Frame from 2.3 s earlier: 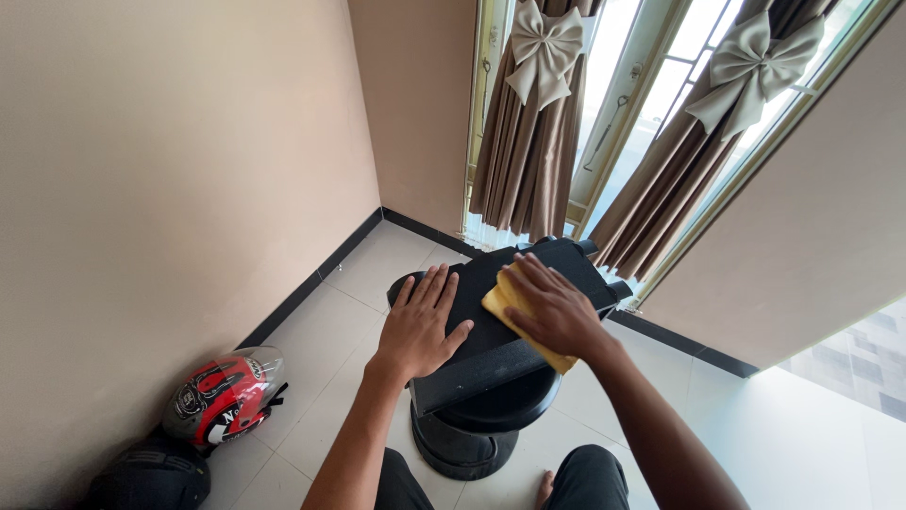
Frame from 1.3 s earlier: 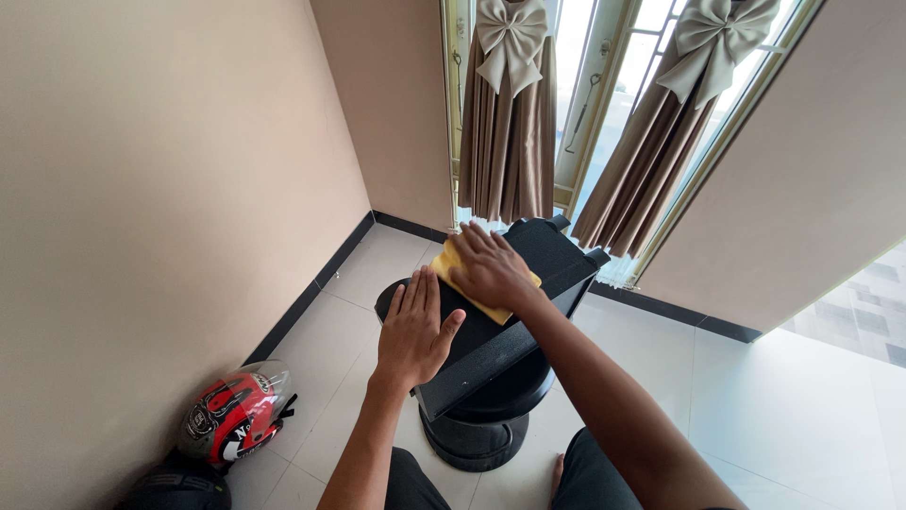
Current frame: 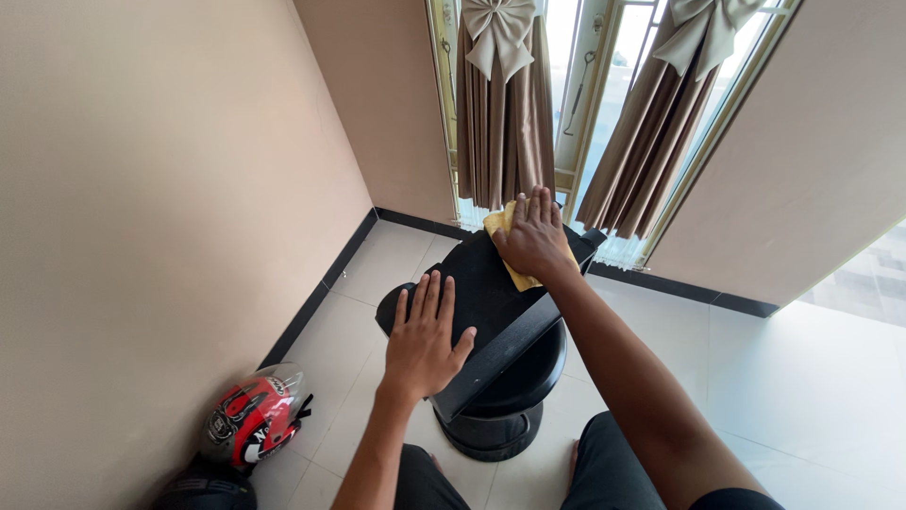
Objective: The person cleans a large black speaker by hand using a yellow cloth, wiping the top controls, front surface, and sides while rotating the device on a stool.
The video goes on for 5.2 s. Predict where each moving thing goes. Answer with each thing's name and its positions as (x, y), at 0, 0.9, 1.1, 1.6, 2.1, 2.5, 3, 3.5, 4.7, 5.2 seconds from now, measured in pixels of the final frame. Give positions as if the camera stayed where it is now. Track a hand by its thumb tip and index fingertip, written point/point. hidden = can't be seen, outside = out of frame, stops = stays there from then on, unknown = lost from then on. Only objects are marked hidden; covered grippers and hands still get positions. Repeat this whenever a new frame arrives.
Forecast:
folded yellow cloth: (527, 246) (538, 286) (551, 256) (510, 259) (527, 283) (559, 248) (520, 293) (563, 250) (569, 254) (533, 287)
right hand: (498, 228)/(524, 195) (517, 271)/(529, 233) (527, 241)/(548, 207) (479, 248)/(493, 213) (502, 286)/(502, 257) (522, 247)/(552, 214) (494, 312)/(505, 259) (524, 252)/(554, 216) (540, 255)/(560, 220) (477, 283)/(524, 247)

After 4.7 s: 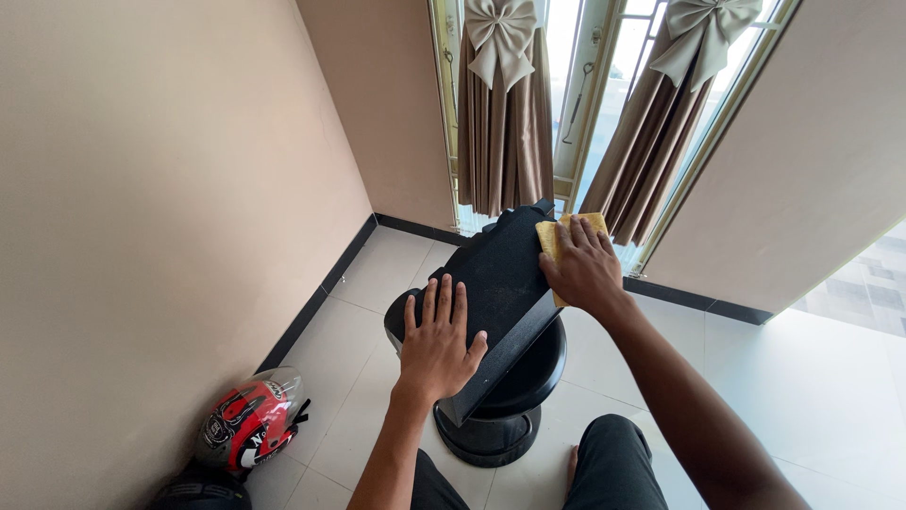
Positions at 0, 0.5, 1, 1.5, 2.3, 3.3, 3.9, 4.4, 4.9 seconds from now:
folded yellow cloth: (572, 255) (537, 287) (538, 269) (521, 276) (517, 286) (532, 267) (484, 297) (473, 320) (452, 359)
left hand: (481, 333)/(457, 287) (483, 333)/(459, 284) (482, 331)/(460, 284) (482, 332)/(458, 284) (486, 330)/(465, 283) (486, 313)/(463, 279) (496, 326)/(482, 285) (482, 353)/(466, 313) (485, 410)/(446, 352)
right hand: (543, 256)/(563, 222) (482, 283)/(528, 248) (501, 274)/(525, 235) (492, 292)/(500, 248) (489, 298)/(498, 256) (505, 279)/(507, 246) (486, 263)/(482, 233) (503, 246)/(480, 250) (470, 286)/(468, 261)

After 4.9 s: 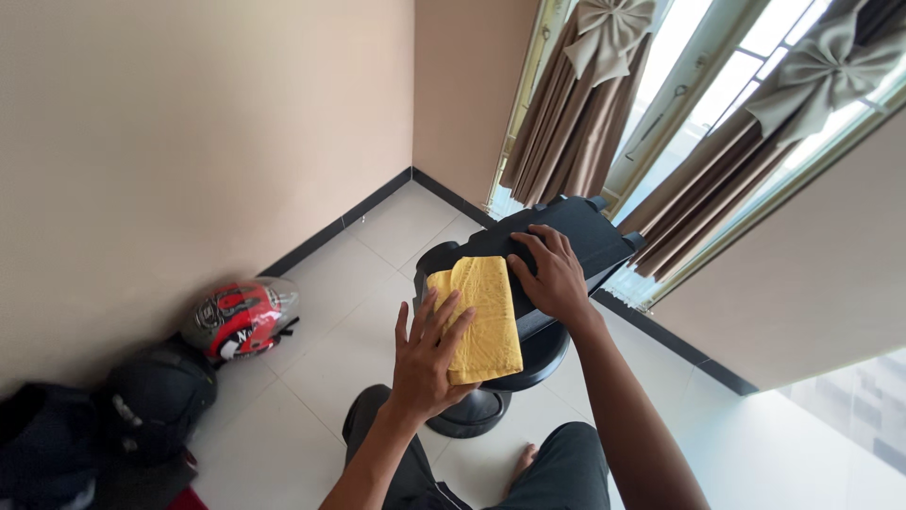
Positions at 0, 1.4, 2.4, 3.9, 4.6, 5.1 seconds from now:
folded yellow cloth: (474, 319) (421, 339) (422, 294) (423, 310) (411, 311) (416, 257)
left hand: (489, 377)/(469, 311) (437, 366)/(414, 336) (443, 337)/(421, 290) (476, 359)/(423, 308) (422, 321)/(409, 295) (430, 312)/(421, 254)
right hand: (511, 259)/(517, 234) (486, 244)/(507, 210) (487, 243)/(509, 210) (486, 241)/(514, 209) (498, 237)/(509, 217) (454, 278)/(454, 225)

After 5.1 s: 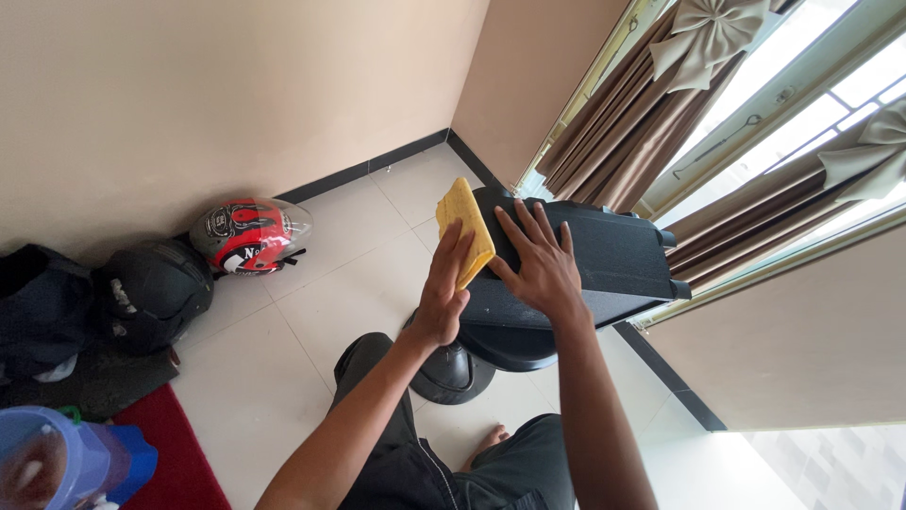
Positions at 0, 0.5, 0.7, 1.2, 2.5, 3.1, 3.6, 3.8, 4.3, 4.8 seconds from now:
folded yellow cloth: (464, 232) (436, 274) (444, 288) (462, 288) (545, 281) (578, 268) (597, 267) (592, 268) (598, 279) (644, 286)
left hand: (467, 290)/(467, 230) (452, 322)/(435, 266) (463, 351)/(446, 285) (484, 339)/(459, 285) (533, 329)/(534, 306) (531, 340)/(512, 296) (460, 284)/(456, 252) (441, 273)/(444, 273) (454, 269)/(453, 287) (523, 257)/(496, 271)
right hand: (489, 262)/(501, 210) (470, 303)/(474, 239) (463, 313)/(472, 243) (501, 302)/(494, 262) (569, 300)/(557, 268) (578, 291)/(581, 259) (592, 291)/(597, 260) (556, 327)/(586, 261) (581, 298)/(590, 273) (622, 293)/(646, 279)

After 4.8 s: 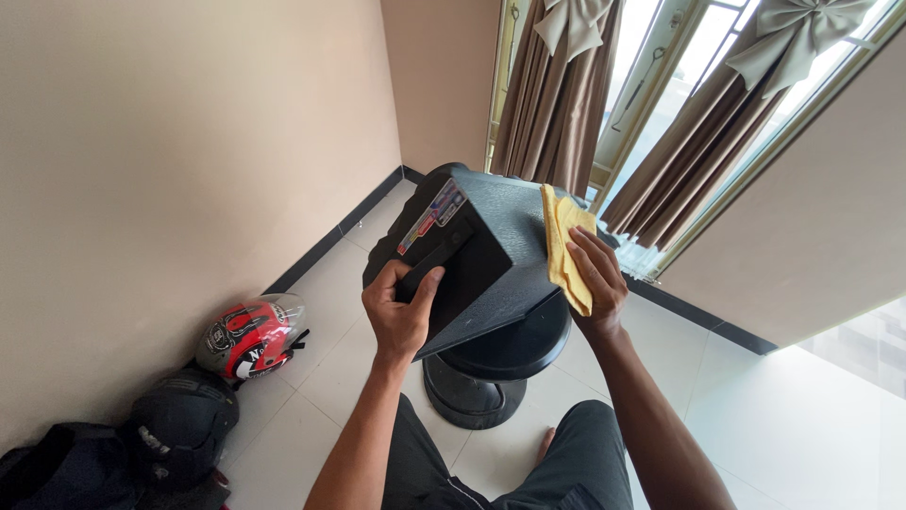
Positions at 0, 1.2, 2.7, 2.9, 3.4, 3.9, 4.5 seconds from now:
large black speaker: (478, 258) (512, 233) (499, 254) (492, 260) stops
folded yellow cloth: (569, 248) (607, 246) (611, 186) (502, 194) stops
left hand: (438, 271)/(422, 293) (548, 168)/(526, 160) (513, 120)/(507, 119) (431, 171)/(439, 164) (460, 266)/(444, 254) stops
right hand: (554, 262)/(567, 241) (585, 254)/(592, 247) (600, 198)/(613, 174) (499, 219)/(501, 183) (500, 238)/(490, 196) (490, 238)/(492, 197) (490, 238)/(492, 197)

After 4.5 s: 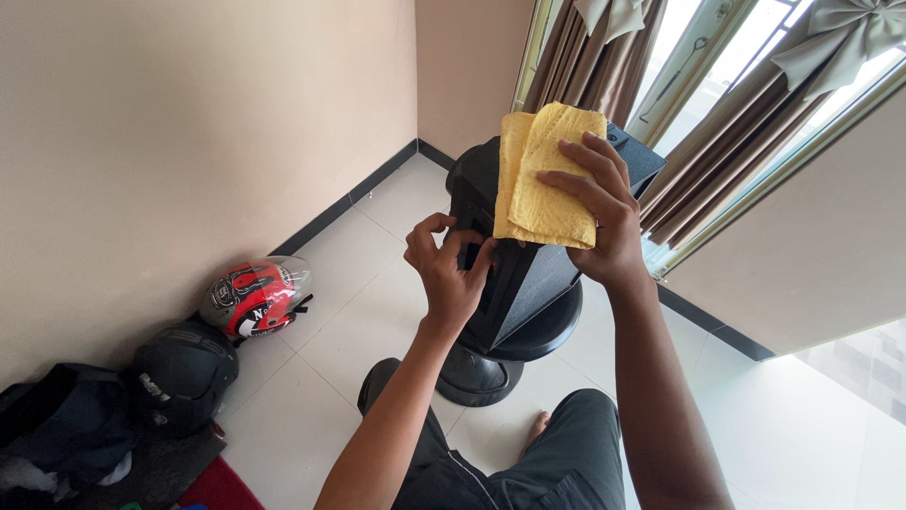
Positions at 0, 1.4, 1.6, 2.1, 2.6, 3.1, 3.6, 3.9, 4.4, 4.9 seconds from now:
large black speaker: (535, 244) (530, 229) (534, 223) (551, 221) (554, 211) (562, 204) (555, 218) (548, 214) (557, 210) (560, 214)
folded yellow cloth: (549, 176) (580, 202) (574, 209) (593, 198) (634, 164) (581, 262) (578, 278) (581, 278) (618, 279) (681, 253)
left hand: (497, 246)/(480, 238) (481, 148)/(494, 182) (524, 128)/(491, 175) (560, 168)/(578, 140) (561, 169)/(566, 154) (578, 185)/(578, 143) (576, 193)/(580, 151) (574, 191)/(580, 143) (622, 168)/(585, 138) (594, 152)/(609, 126)
right hand: (532, 218)/(541, 176) (579, 216)/(581, 187) (568, 221)/(573, 194) (597, 222)/(603, 184) (626, 206)/(650, 171) (571, 292)/(582, 262) (581, 298)/(585, 268) (536, 304)/(582, 272) (587, 290)/(610, 259) (647, 283)/(676, 252)

